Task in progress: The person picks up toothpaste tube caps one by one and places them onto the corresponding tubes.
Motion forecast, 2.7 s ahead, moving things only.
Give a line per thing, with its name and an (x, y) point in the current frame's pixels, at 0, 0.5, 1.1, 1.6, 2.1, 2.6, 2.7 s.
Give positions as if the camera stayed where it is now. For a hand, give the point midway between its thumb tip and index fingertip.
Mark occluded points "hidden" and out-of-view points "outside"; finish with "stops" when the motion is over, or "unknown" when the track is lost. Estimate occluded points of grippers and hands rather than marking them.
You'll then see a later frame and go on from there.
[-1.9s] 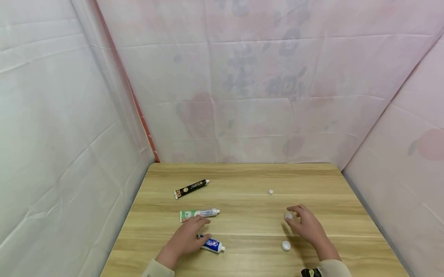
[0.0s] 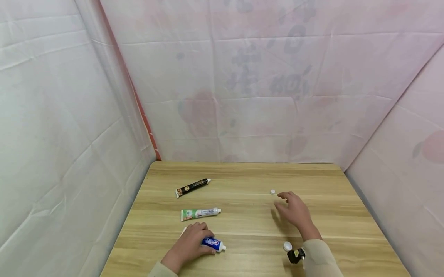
blue and green Crest toothpaste tube: (206, 242) (206, 242) (207, 241) (206, 240) (206, 240) (207, 233) (209, 232)
left hand: (219, 248) (220, 249) (221, 249) (220, 246) (220, 246) (220, 236) (222, 235)
right hand: (282, 201) (278, 196) stops

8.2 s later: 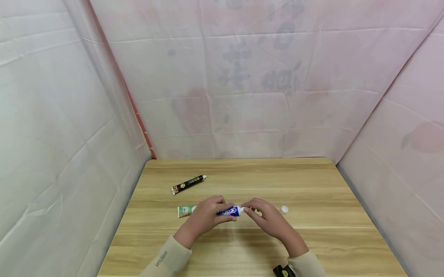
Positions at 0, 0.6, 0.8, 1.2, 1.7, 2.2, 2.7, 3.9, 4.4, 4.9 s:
right hand: (247, 211) (249, 213) (250, 215) (250, 216) (248, 215) (249, 216) (250, 216) (250, 217) (251, 220) (251, 221)

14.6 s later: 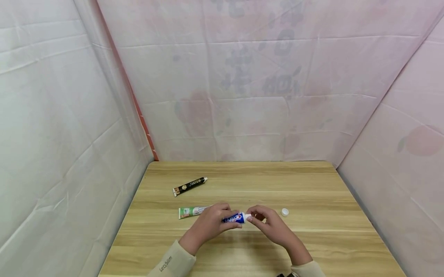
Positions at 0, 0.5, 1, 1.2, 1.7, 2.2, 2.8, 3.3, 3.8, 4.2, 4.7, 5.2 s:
blue and green Crest toothpaste tube: (227, 219) (226, 219) (224, 221) (223, 223) (219, 226) (219, 226) (218, 226) stops
small white toothpaste cap: (248, 216) (247, 215) (245, 219) (243, 222) (240, 225) (237, 225) (236, 225) stops
left hand: (245, 222) (243, 220) (242, 224) (240, 227) (235, 229) (233, 230) (232, 230) (232, 232) (232, 233) (231, 232) (229, 224) (225, 219)
right hand: (251, 219) (250, 218) (253, 217) (256, 215) (260, 212) (260, 211) (260, 213) (260, 214) (261, 214) (261, 215) (262, 217) (265, 221)

